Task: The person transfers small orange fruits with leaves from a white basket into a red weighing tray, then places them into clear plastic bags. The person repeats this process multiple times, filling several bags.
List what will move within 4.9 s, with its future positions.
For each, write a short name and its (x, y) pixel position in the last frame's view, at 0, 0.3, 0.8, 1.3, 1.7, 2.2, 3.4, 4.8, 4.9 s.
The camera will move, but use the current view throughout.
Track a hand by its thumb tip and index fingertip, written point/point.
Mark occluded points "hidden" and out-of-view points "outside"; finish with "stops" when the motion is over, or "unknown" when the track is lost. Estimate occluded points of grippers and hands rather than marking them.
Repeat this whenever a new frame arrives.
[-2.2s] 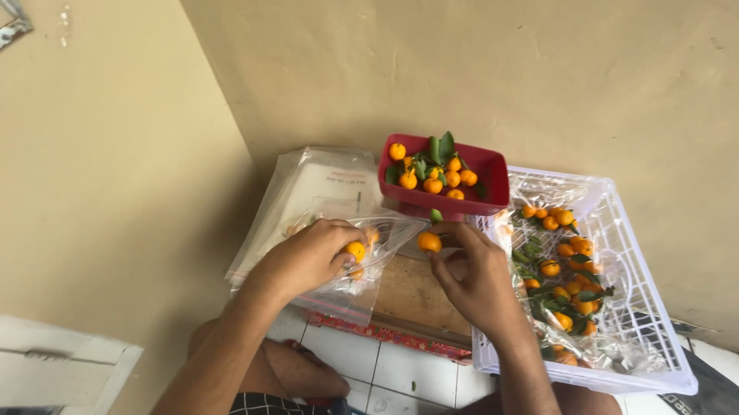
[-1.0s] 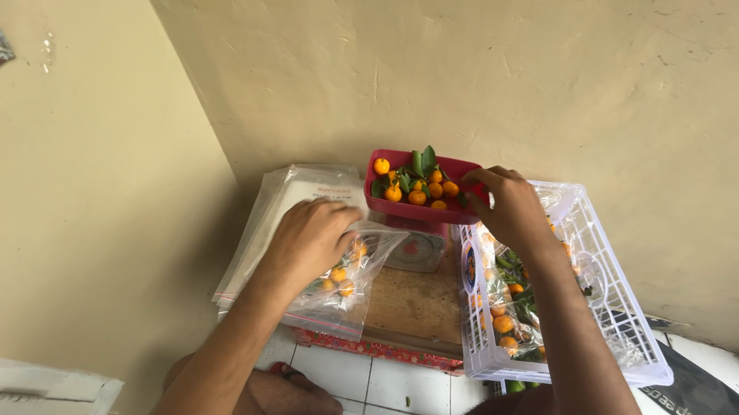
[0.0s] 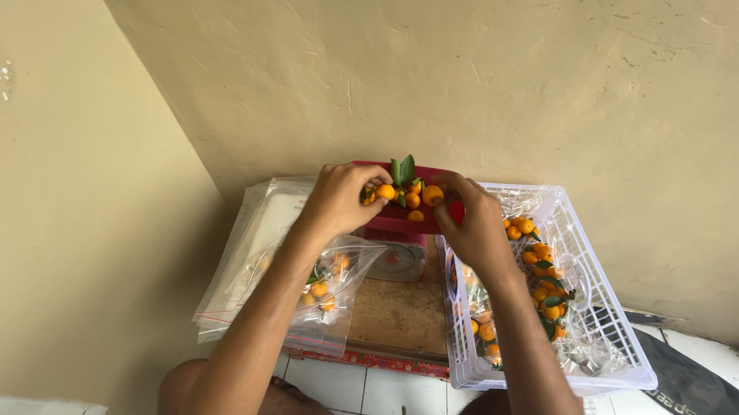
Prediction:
handful of small oranges: (380, 193) (299, 273) (286, 280) hidden hidden hidden hidden hidden hidden
small orange fruit: (433, 195) (341, 268) (304, 281) hidden hidden hidden hidden hidden hidden
small orange fruit: (365, 209) (365, 209) (365, 209) (372, 203) (374, 203) (364, 182) (293, 273) stops
small orange fruit: (412, 199) (412, 199) (412, 199) (412, 199) (411, 200) (417, 209) (326, 271) stops
left hand: (383, 202)/(389, 185) (307, 286)/(308, 260) (282, 297)/(288, 277) (373, 208)/(372, 205) (375, 210)/(374, 190) (360, 190)/(365, 179) (305, 319)/(310, 292) (314, 319)/(314, 309) (313, 322)/(314, 312)
right hand: (441, 205)/(431, 184) (349, 280)/(340, 260) (367, 262)/(357, 251) (442, 210)/(438, 196) (418, 215)/(411, 205) (417, 225)/(411, 202) (381, 312)/(377, 309) (397, 313)/(387, 314) (393, 311)/(383, 312)

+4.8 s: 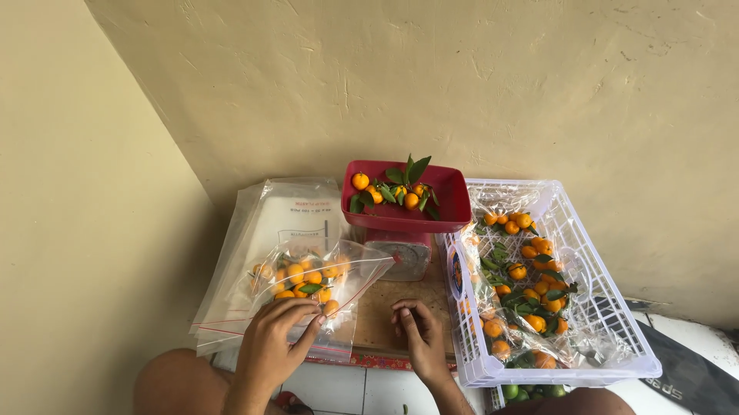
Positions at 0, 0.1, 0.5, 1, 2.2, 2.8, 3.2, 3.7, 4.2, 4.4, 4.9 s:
small orange fruit: (360, 181) (360, 181) (360, 181) (364, 178) (305, 299) hidden hidden hidden hidden hidden hidden
small orange with leaf: (411, 201) (411, 201) (411, 201) (411, 201) (434, 178) (324, 272) hidden hidden hidden hidden hidden
leafy sprig of oranges: (374, 195) (374, 195) (374, 195) (374, 195) (374, 195) (374, 195) (374, 195) (381, 187) (386, 189) (384, 177) (305, 220)
small orange with long leaves: (419, 189) (419, 189) (419, 189) (419, 189) (419, 189) (419, 189) (419, 189) (418, 189) (436, 181) (427, 205) (337, 283)
left hand: (321, 319)/(320, 309) (320, 322)/(320, 312) (336, 303)/(336, 292) (350, 176)/(363, 176) (299, 310)/(308, 289) (283, 290)/(287, 272) (320, 289)/(321, 276) (376, 193)/(374, 177) (382, 191)/(384, 174) (381, 184)/(387, 157) (305, 230)/(305, 196)
right hand: (403, 309)/(393, 311) (399, 307)/(389, 309) (398, 303)/(387, 304) (409, 307)/(397, 308) (447, 186)/(444, 180) (319, 272)/(311, 260) (421, 214)/(412, 207) (415, 193)/(412, 176) (433, 185)/(432, 165) (422, 216)/(433, 190) (330, 297)/(338, 268)

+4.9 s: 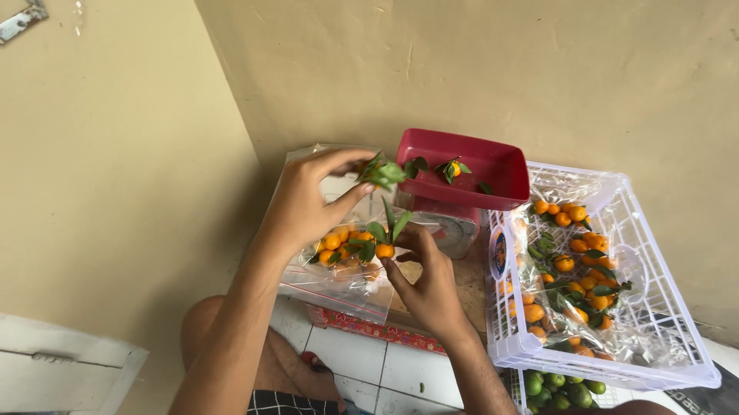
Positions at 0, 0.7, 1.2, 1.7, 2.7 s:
leafy sprig of oranges: (380, 173) (355, 246) (370, 238) stops
tiny orange with leaves: (454, 168) (454, 168) (454, 168) (454, 168) (434, 240)
loose green leaves: (415, 166) (415, 166) (415, 166) (410, 171) (398, 183)
left hand: (370, 188)/(374, 154) (338, 254)/(340, 233) (337, 251)/(341, 224) (428, 176)/(437, 154) (395, 203)/(407, 194)
right hand: (383, 259)/(393, 231) (412, 284)/(403, 272) (426, 278)/(419, 267) (465, 170)/(453, 144) (434, 257)/(428, 232)

